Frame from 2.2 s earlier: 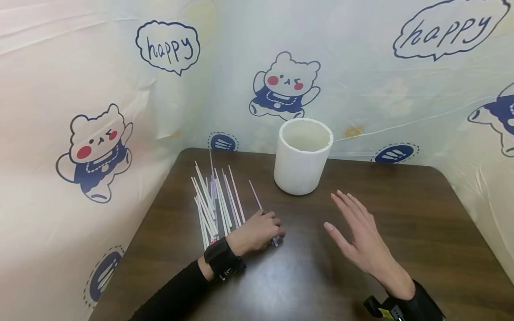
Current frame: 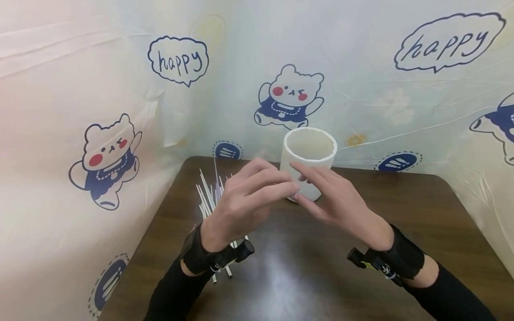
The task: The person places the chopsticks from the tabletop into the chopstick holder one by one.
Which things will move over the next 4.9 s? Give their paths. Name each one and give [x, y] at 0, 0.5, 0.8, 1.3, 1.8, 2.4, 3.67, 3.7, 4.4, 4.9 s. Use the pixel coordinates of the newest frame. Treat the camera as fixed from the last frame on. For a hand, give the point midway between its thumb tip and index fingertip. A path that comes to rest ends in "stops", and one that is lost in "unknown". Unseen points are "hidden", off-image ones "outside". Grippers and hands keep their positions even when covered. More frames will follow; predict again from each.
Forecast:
purple chopstick: [273, 193] [293, 179] [304, 157] [320, 127] [315, 135] hidden [311, 153] stops
left hand: [292, 187] [291, 191] [314, 159] [335, 99] [325, 112] [318, 137] [285, 160] [284, 163] [249, 216] [248, 226]
right hand: [291, 182] [288, 178] [306, 153] [311, 133] [308, 144] [308, 151] [320, 133] [320, 132] [286, 184] [275, 228]

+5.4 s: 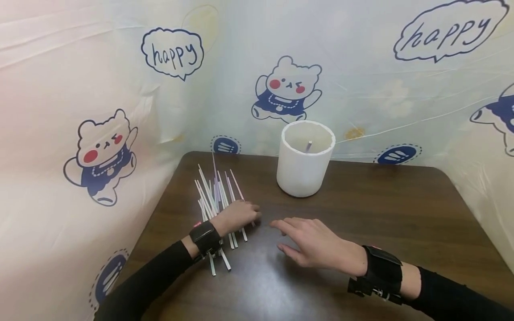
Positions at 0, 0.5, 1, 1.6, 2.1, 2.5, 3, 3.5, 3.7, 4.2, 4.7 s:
pink chopstick: [242, 196] [244, 196] [246, 200] [252, 170] [264, 168] [289, 209] [286, 180] [299, 128] [301, 128] [300, 141] hidden
left hand: [252, 221] [259, 223] [264, 220] [267, 181] [258, 184] [273, 246] [274, 192] [305, 115] [307, 111] [306, 123] [305, 142]
right hand: [273, 239] [277, 239] [280, 234] [293, 207] [300, 166] [289, 188] [286, 170] [292, 130] [294, 130] [295, 134] [300, 145]

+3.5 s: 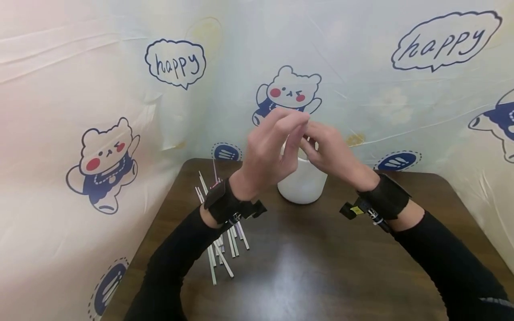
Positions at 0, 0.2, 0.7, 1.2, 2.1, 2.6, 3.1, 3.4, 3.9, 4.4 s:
pink chopstick: [300, 136] [302, 136] [301, 148] hidden hidden hidden hidden hidden hidden hidden
white chopstick: [243, 234] [243, 234] [243, 234] [243, 234] [243, 234] [243, 234] [243, 234] [234, 209] [239, 208] [248, 205]
left hand: [306, 123] [308, 119] [307, 130] [305, 149] [271, 159] [256, 218] [242, 242] [246, 242] [258, 238] [266, 224]
right hand: [293, 137] [295, 137] [296, 141] [301, 151] [304, 158] [289, 203] [276, 253] [277, 272] [282, 266] [286, 257]

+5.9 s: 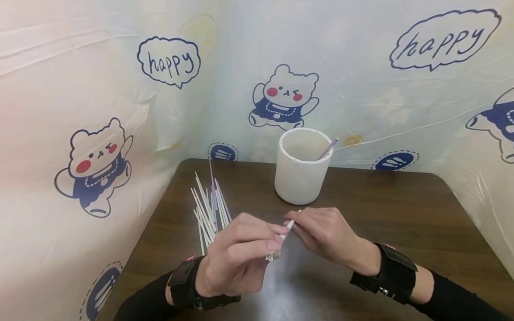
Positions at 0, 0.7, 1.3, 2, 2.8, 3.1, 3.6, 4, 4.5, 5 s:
white chopstick: [286, 231] [303, 125] [307, 130] hidden hidden [280, 142] stops
purple chopstick: hidden [235, 234] [235, 234] [235, 234] [235, 234] [235, 234] [235, 234] [235, 234] [227, 206] [234, 205]
left hand: [274, 247] [308, 100] [316, 103] [306, 148] [300, 144] [287, 152] [254, 213] [236, 241] [239, 237] [251, 227]
right hand: [286, 223] [296, 140] [301, 144] [300, 155] [299, 147] [294, 160] [270, 223] [270, 244] [271, 254] [276, 247]

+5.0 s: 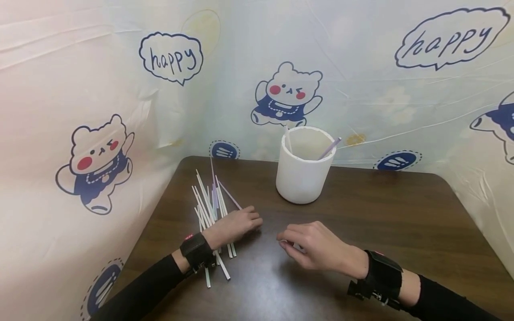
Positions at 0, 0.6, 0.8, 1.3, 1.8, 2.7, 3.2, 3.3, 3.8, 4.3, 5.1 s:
purple chopstick: [237, 204] [272, 197] [287, 223] [288, 231] [304, 162] [311, 149] hidden hidden hidden hidden hidden
left hand: [253, 226] [267, 211] [271, 244] [272, 249] [302, 162] [319, 130] [310, 154] [304, 157] [297, 160] [256, 187] [233, 230]
right hand: [279, 246] [291, 202] [287, 210] [289, 222] [299, 159] [305, 151] [304, 156] [302, 159] [299, 160] [287, 187] [281, 240]

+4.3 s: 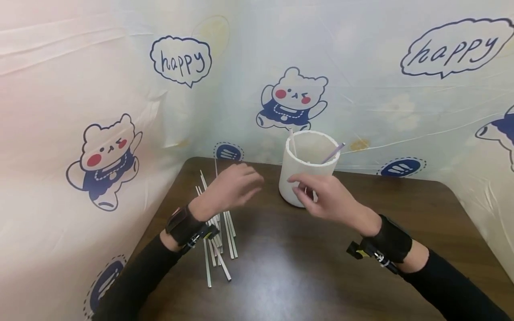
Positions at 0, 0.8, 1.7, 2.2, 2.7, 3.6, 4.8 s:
white chopstick: hidden [230, 205] [234, 206] [235, 204] [261, 188] [293, 217] [318, 145]
white chopstick: [231, 226] [237, 228] [242, 224] [245, 223] stops
left hand: [260, 188] [235, 231] [244, 226] [246, 226] [263, 197] [285, 230] [327, 128]
right hand: [291, 189] [284, 241] [285, 245] [286, 245] [294, 213] [293, 213] [311, 157]

